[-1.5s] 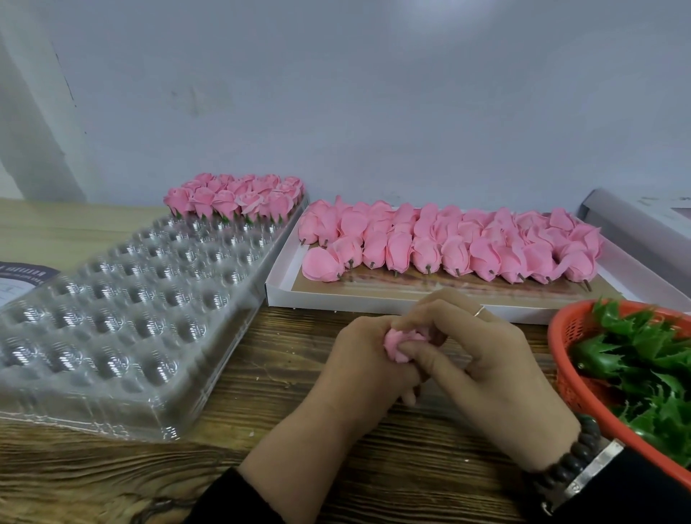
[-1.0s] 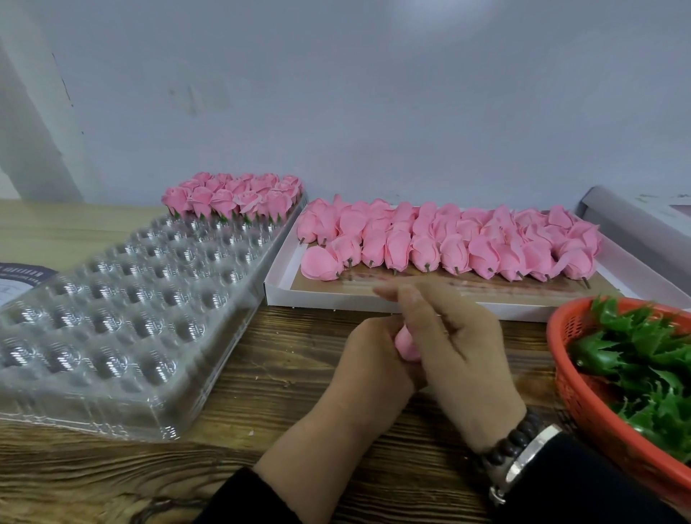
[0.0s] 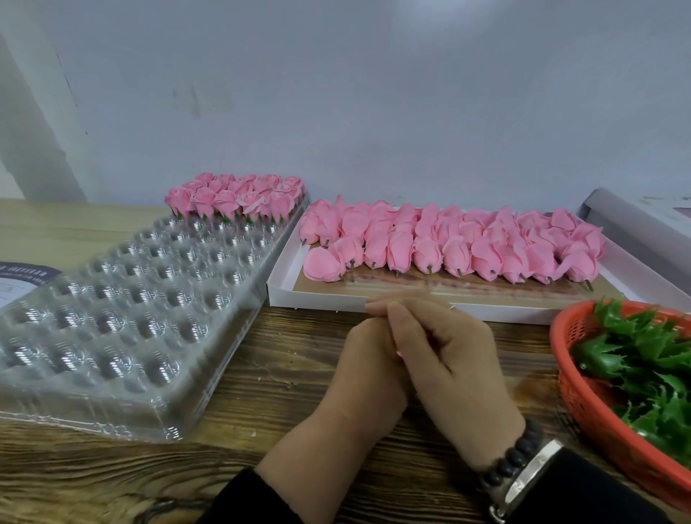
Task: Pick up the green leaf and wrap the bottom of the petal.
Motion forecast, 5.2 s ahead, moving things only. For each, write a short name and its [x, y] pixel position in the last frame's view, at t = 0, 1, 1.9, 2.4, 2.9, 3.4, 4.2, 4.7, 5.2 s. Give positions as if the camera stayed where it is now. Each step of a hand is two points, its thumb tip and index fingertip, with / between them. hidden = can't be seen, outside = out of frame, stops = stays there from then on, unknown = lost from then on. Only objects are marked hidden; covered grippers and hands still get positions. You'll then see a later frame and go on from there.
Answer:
pink rose with green base: [401, 352] [428, 342] [401, 342] [424, 344] [407, 347] [429, 347] [394, 330] [406, 330] [414, 329]
left hand: [423, 341]/[451, 349] [432, 333]/[468, 347] [434, 323]/[445, 345] [449, 366]/[453, 386] [438, 332]/[454, 358] [449, 359]/[456, 383] [421, 344]/[428, 345] [427, 359]/[420, 313] [428, 342]/[427, 319]
right hand: [393, 303]/[356, 305] [387, 307]/[354, 301] [399, 304]/[361, 298] [372, 342]/[350, 318] [399, 307]/[371, 295] [378, 340]/[349, 320] [384, 332]/[370, 314] [401, 341]/[382, 325] [408, 340]/[393, 318]

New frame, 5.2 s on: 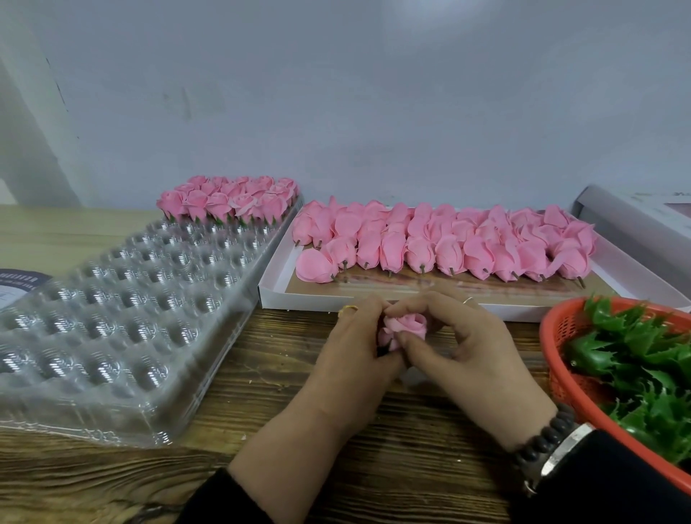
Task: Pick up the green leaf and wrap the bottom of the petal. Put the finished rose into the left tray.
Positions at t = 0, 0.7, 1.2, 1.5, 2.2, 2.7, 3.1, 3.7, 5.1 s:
pink rose with green base: [405, 328] [395, 319] [295, 243] [139, 159] [142, 203] [153, 217] [158, 219] [160, 213] [160, 213]
left hand: [418, 342]/[417, 319] [413, 333]/[415, 316] [326, 255]/[315, 238] [173, 176]/[156, 156] [165, 209]/[145, 202] [173, 227]/[153, 219] [170, 233]/[155, 223] [168, 184]/[147, 173] [303, 287]/[327, 300]
right hand: [398, 340]/[382, 318] [385, 320]/[398, 277] [411, 328]/[390, 311] [394, 334]/[379, 311] [378, 373]/[366, 346] [390, 340]/[383, 354] [418, 300]/[365, 355] [373, 353]/[373, 296] [323, 265]/[311, 243]

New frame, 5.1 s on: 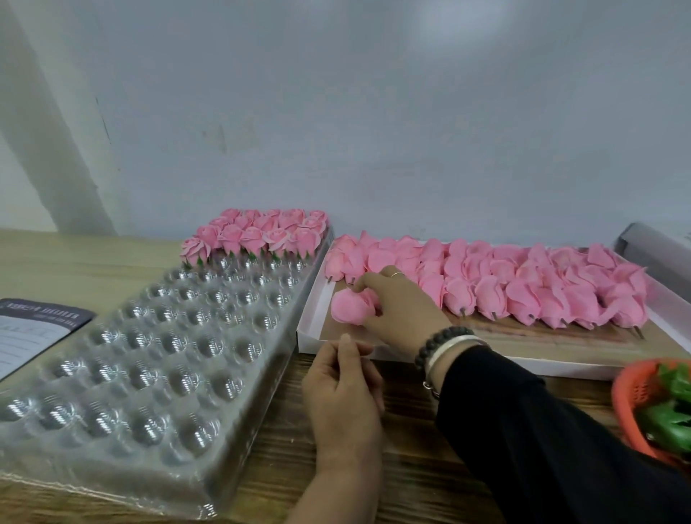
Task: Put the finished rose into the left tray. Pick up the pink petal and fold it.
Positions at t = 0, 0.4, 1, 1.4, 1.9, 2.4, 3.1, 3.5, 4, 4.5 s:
pink rose bud: [352, 306] [341, 309] [427, 329] [436, 369] [421, 368] [434, 380] [397, 356] [406, 359] [406, 378] [407, 379]
left hand: [344, 338]/[371, 354] [349, 335]/[376, 355] [436, 340]/[428, 336] [496, 391]/[504, 381] [477, 391]/[477, 375] [489, 419]/[488, 380] [458, 362]/[473, 355] [458, 366]/[477, 351] [469, 358]/[468, 372] [464, 354]/[465, 372]
right hand: [360, 310]/[347, 285] [343, 303]/[340, 287] [417, 347]/[422, 320] [442, 401]/[435, 363] [466, 397]/[442, 369] [468, 372]/[462, 370] [414, 408]/[439, 364] [417, 401]/[435, 359] [411, 404]/[413, 414] [405, 413]/[417, 403]

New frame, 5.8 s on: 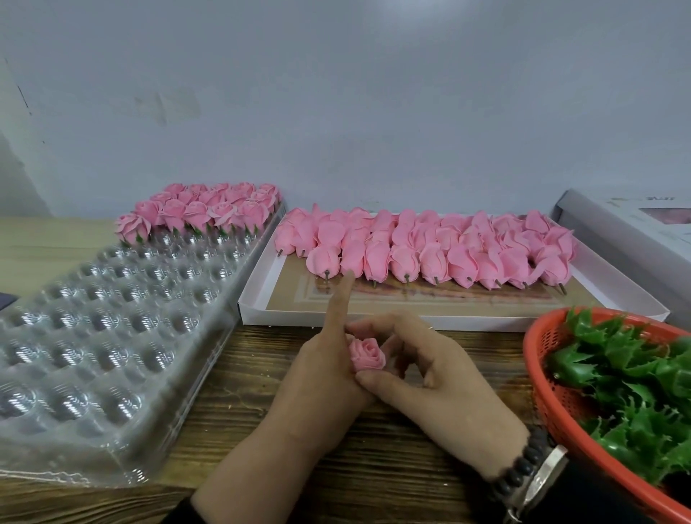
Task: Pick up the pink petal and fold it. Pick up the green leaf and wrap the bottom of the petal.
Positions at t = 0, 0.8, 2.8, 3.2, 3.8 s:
pink rose bud: [366, 354] [384, 332] [374, 356] [390, 351] [420, 341]
left hand: [402, 363]/[364, 262] [409, 350]/[385, 311] unknown
right hand: [351, 375]/[340, 336] [403, 332]/[396, 329] [372, 341]/[373, 325] unknown

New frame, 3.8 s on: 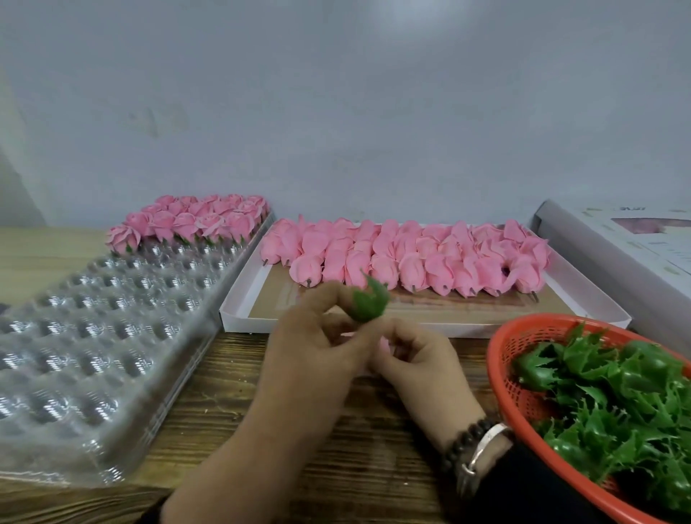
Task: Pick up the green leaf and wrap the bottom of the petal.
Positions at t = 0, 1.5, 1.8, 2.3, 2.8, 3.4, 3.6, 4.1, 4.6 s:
pink rose bud: [382, 346] [362, 325] [353, 321] [347, 334] [340, 339] [342, 343] [345, 340] [331, 377] [271, 327]
green leaf calyx: [369, 299] [309, 329] [312, 333] [318, 339] [307, 336] [319, 336] [319, 342] [313, 347] [306, 353]
left hand: [393, 329]/[384, 326] [311, 345]/[309, 309] [313, 350]/[316, 313] [328, 358]/[333, 321] [323, 356]/[330, 322] [336, 362]/[342, 301] [329, 371]/[343, 296] [347, 376]/[322, 288] [323, 310]/[337, 306]
right hand: [349, 344]/[352, 332] [358, 333]/[362, 311] [355, 335]/[358, 305] [343, 347]/[338, 324] [320, 343]/[326, 331] [330, 349]/[326, 333] [332, 347]/[325, 333] [305, 377]/[300, 376] [345, 354]/[343, 319]

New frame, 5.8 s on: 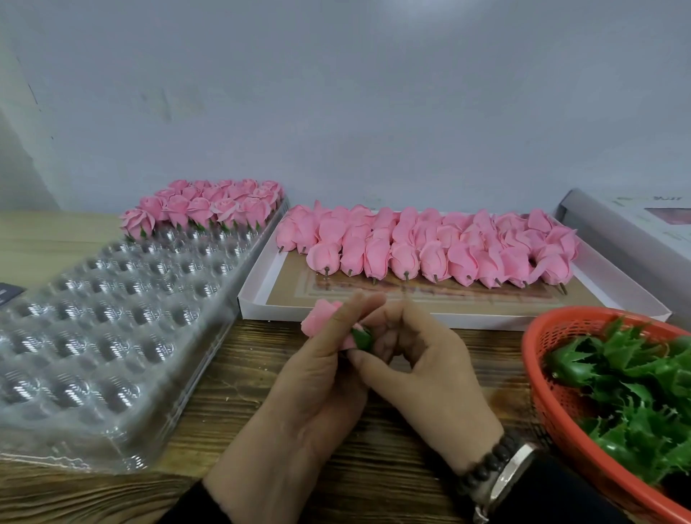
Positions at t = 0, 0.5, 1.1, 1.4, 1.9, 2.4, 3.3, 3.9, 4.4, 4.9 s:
pink rose bud: [326, 322] [308, 329] [328, 321] [323, 311] [362, 345] [369, 345] [372, 356] [390, 355] [365, 337] [387, 350]
green leaf calyx: [362, 337] [344, 340] [366, 335] [348, 351] hidden hidden hidden hidden hidden hidden
left hand: [366, 302]/[390, 303] [336, 291]/[342, 326] [382, 300]/[391, 311] [379, 312]/[384, 316] [372, 356]/[384, 338] [376, 348]/[387, 335] [386, 367]/[405, 368] [409, 363]/[432, 349] [396, 351]/[393, 362] [391, 348]/[415, 352]
right hand: [341, 359]/[355, 335] [345, 351]/[363, 368] [341, 356]/[357, 331] [351, 341]/[354, 330] [341, 362]/[329, 321] [356, 358]/[346, 341] [353, 361]/[338, 336] [344, 348]/[327, 333] [341, 378]/[343, 295] [358, 327]/[331, 316]

